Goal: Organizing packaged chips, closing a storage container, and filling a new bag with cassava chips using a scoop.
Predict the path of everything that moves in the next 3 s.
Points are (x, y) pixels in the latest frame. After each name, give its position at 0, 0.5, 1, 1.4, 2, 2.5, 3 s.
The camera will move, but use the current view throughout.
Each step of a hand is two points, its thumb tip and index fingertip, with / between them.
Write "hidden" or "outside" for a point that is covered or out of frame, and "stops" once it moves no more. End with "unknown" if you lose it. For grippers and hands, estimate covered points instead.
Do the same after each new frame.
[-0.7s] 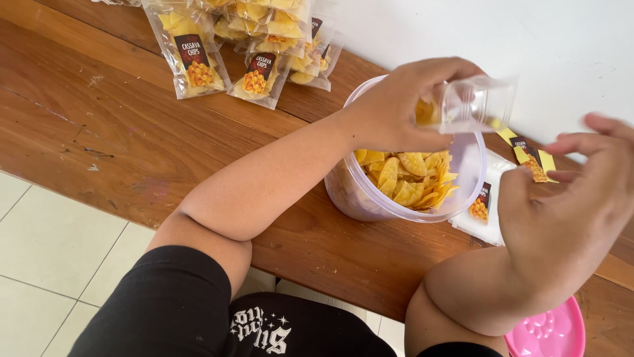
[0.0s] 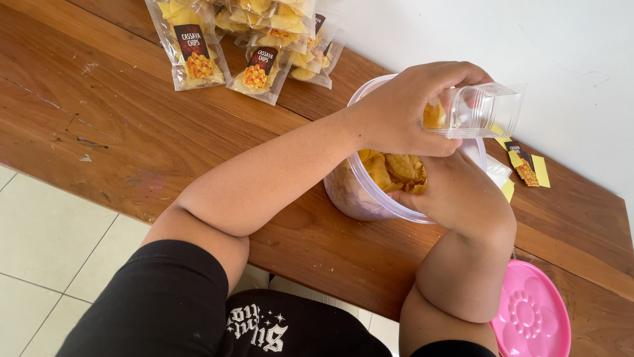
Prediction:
clear plastic bag partly filled with chips: (471, 110) (468, 115) (469, 119) (469, 121) (469, 123) (468, 127) (456, 149)
yellow cassava chip: hidden hidden hidden hidden (424, 174) (567, 147) hidden
left hand: (456, 144)/(489, 95) (452, 146)/(492, 99) (452, 147)/(492, 98) (449, 150)/(492, 100) (450, 153)/(492, 101) (457, 159)/(493, 110) (438, 177)/(490, 136)
right hand: (393, 193)/(404, 150) (407, 177)/(394, 168) (400, 192)/(403, 171) (412, 171)/(424, 178) (423, 174)/(422, 178) (580, 144)/(600, 157) (479, 165)/(460, 148)

